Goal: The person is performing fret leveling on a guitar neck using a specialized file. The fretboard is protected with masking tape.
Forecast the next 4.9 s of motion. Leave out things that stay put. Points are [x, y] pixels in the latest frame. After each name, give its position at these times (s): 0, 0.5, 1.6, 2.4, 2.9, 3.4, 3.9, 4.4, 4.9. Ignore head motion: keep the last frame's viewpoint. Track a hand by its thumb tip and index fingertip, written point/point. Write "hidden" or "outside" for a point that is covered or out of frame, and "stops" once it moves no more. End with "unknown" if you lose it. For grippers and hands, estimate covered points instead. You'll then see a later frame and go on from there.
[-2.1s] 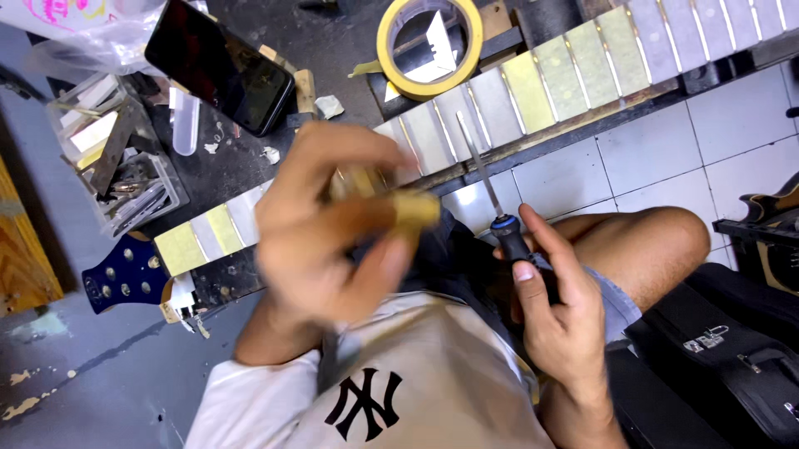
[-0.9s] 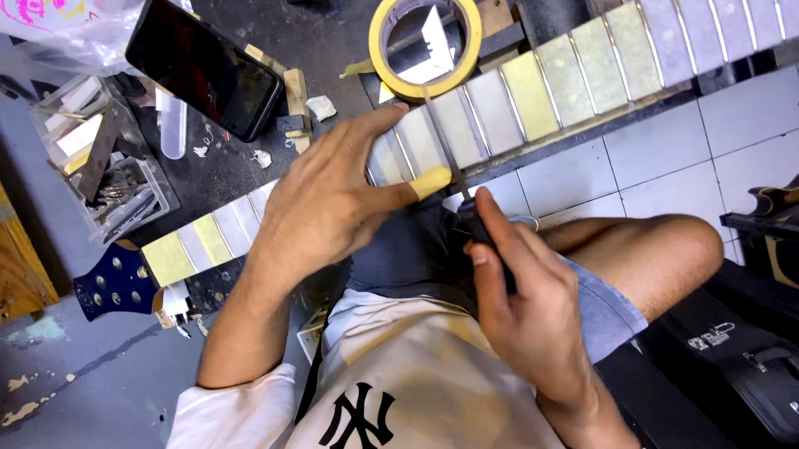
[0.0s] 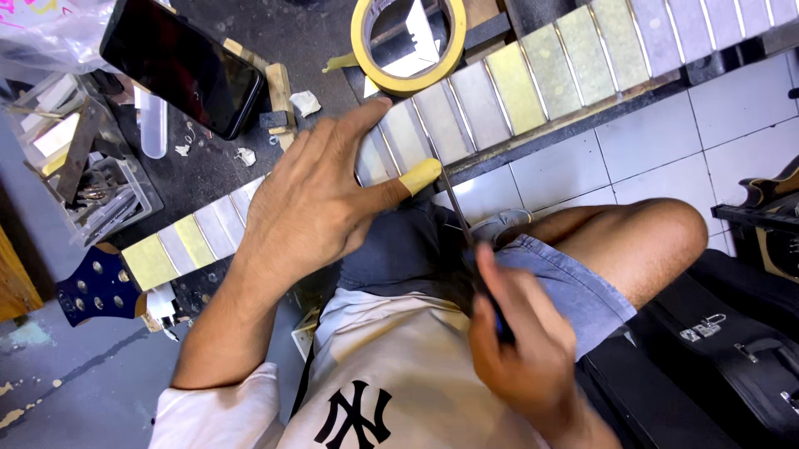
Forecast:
fret file with black and blue handle: [466, 231] [472, 246] [443, 174] [444, 183] [443, 170] [448, 189] [475, 165] [469, 183] [456, 210]
left hand: [374, 185]/[411, 178] [374, 186]/[413, 175] [387, 186]/[405, 177] [382, 186]/[411, 173] [373, 182]/[398, 169] [380, 183]/[400, 175] [388, 184]/[397, 178] [394, 189]/[401, 184] [372, 182]/[418, 167]
right hand: [482, 291]/[482, 246] [498, 304]/[499, 251] [467, 237]/[466, 178] [474, 256]/[469, 201] [470, 239]/[463, 182] [476, 253]/[473, 195] [497, 226]/[489, 165] [489, 251]/[496, 190] [477, 280]/[470, 235]

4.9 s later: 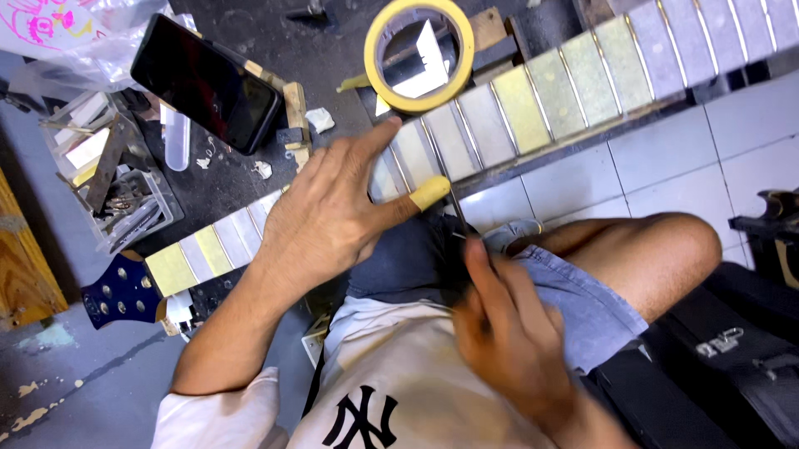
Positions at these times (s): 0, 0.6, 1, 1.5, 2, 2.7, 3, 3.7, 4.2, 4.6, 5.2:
fret file with black and blue handle: [463, 224] [475, 245] [463, 225] [472, 203] [464, 222] [461, 207] [474, 246] [460, 196] [450, 188] [457, 190] [481, 263]
left hand: [383, 196]/[427, 183] [394, 199]/[419, 191] [389, 194]/[416, 188] [399, 199]/[410, 195] [396, 194]/[421, 187] [393, 196]/[406, 190] [389, 194]/[408, 184] [395, 199]/[412, 197] [394, 197]/[420, 186] stops
right hand: [484, 293]/[477, 249] [497, 308]/[493, 262] [482, 279]/[476, 236] [495, 263]/[495, 215] [481, 285]/[474, 236] [486, 271]/[486, 218] [494, 306]/[487, 261] [490, 252]/[485, 198] [476, 248]/[474, 193] [492, 248]/[484, 200] [501, 319]/[501, 271]

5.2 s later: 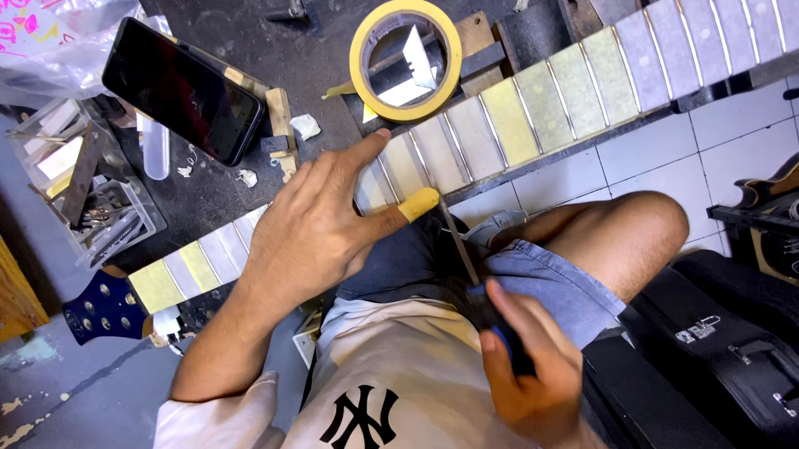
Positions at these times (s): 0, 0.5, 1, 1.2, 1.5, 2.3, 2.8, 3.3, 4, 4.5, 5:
fret file with black and blue handle: [472, 274] [478, 284] [459, 219] [465, 218] [471, 227] [466, 260] [459, 225] [452, 215] [450, 216] [472, 269] [449, 222]
left hand: [386, 213]/[408, 207] [386, 214]/[407, 207] [390, 218]/[398, 211] [387, 219]/[407, 213] [394, 219]/[402, 218] [383, 211]/[411, 208] [393, 216]/[399, 212] [390, 211]/[399, 210] [392, 212]/[405, 208] [387, 213]/[412, 203] [374, 210]/[396, 196]
right hand: [492, 329]/[491, 283] [495, 334]/[499, 285] [484, 285]/[482, 229] [484, 285]/[490, 232] [483, 302]/[497, 239] [476, 323]/[487, 272] [473, 292]/[484, 240] [470, 283]/[480, 229] [462, 290]/[472, 241] [484, 325]/[488, 289] [465, 289]/[465, 239]

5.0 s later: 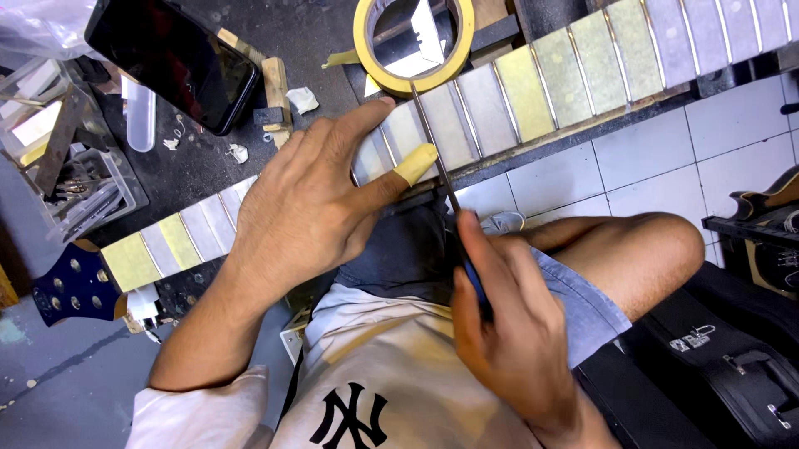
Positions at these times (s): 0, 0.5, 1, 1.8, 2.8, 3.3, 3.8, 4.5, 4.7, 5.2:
fret file with black and blue handle: [453, 202] [464, 224] [481, 252] [450, 178] [461, 215] [473, 218] [472, 246] [460, 210] [505, 210] [467, 253]
left hand: [372, 186]/[397, 172] [370, 185]/[404, 166] [392, 191]/[399, 187] [384, 193]/[393, 168] [385, 194]/[391, 179] [376, 192]/[406, 185] [375, 194]/[400, 188] [379, 197]/[406, 190] [390, 201]/[392, 193] [374, 196]/[420, 180]
right hand: [468, 275]/[470, 221] [475, 289]/[482, 236] [490, 315]/[503, 257] [468, 257]/[478, 182] [474, 285]/[479, 224] [486, 301]/[502, 236] [482, 315]/[496, 252] [474, 282]/[487, 221] [520, 280]/[524, 221] [472, 315]/[475, 281]

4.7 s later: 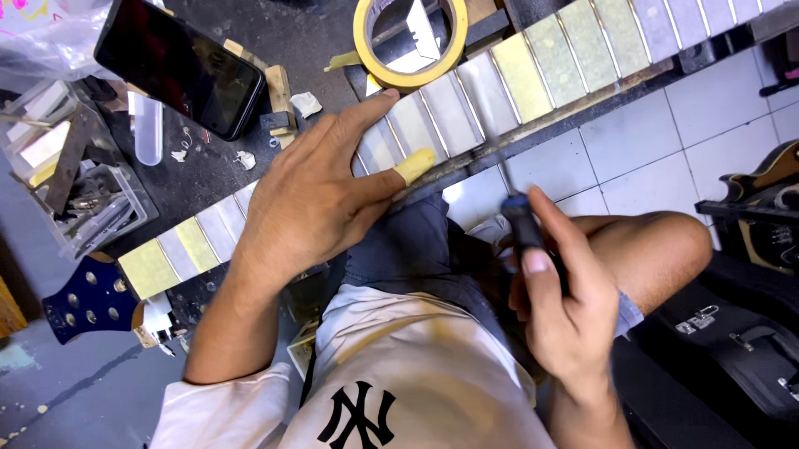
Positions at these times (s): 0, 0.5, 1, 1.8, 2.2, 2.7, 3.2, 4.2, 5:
fret file with black and blue handle: [509, 185] [476, 232] [472, 205] [475, 218] [471, 219] [466, 212] [461, 180] [475, 223] [478, 224]
left hand: [398, 187]/[399, 178] [381, 184]/[425, 163] [375, 174]/[426, 155] [369, 168]/[425, 147] [380, 176]/[416, 154] [387, 188]/[410, 168] [375, 183]/[420, 154] [383, 183]/[411, 162] [373, 185]/[416, 158]
right hand: [530, 249]/[528, 194] [486, 293]/[486, 258] [478, 273]/[479, 211] [482, 279]/[488, 213] [482, 276]/[484, 219] [478, 269]/[474, 228] [477, 246]/[475, 193] [492, 282]/[490, 234] [496, 289]/[488, 242]

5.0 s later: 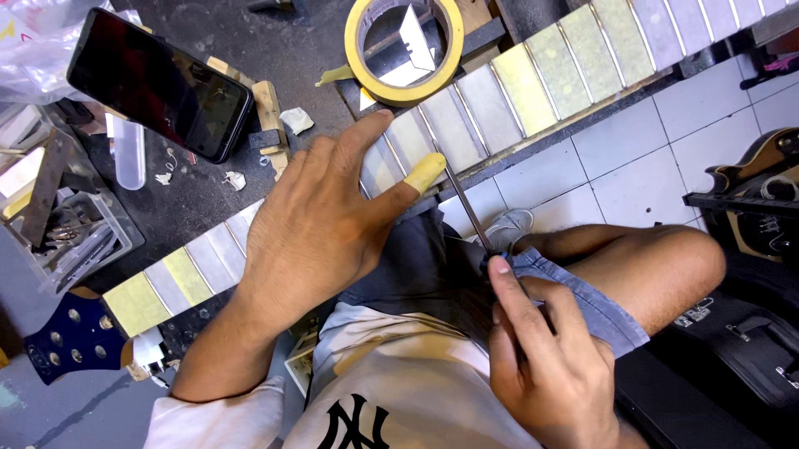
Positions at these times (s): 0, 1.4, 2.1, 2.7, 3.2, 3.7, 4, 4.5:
fret file with black and blue handle: [486, 244] [490, 255] [483, 249] [449, 174] [479, 233] [540, 204] [500, 240] [486, 245]
left hand: [375, 207]/[420, 179] [381, 202]/[428, 181] [391, 205]/[425, 180] [379, 207]/[430, 174] [375, 203]/[425, 175] [399, 200]/[394, 198] [395, 201]/[406, 197] [386, 203]/[419, 184]
right hand: [507, 311]/[498, 264] [506, 306]/[505, 265] [499, 305]/[482, 255] [470, 269]/[461, 201] [495, 291]/[493, 236] [544, 276]/[566, 220] [521, 302]/[527, 246] [511, 307]/[503, 271]

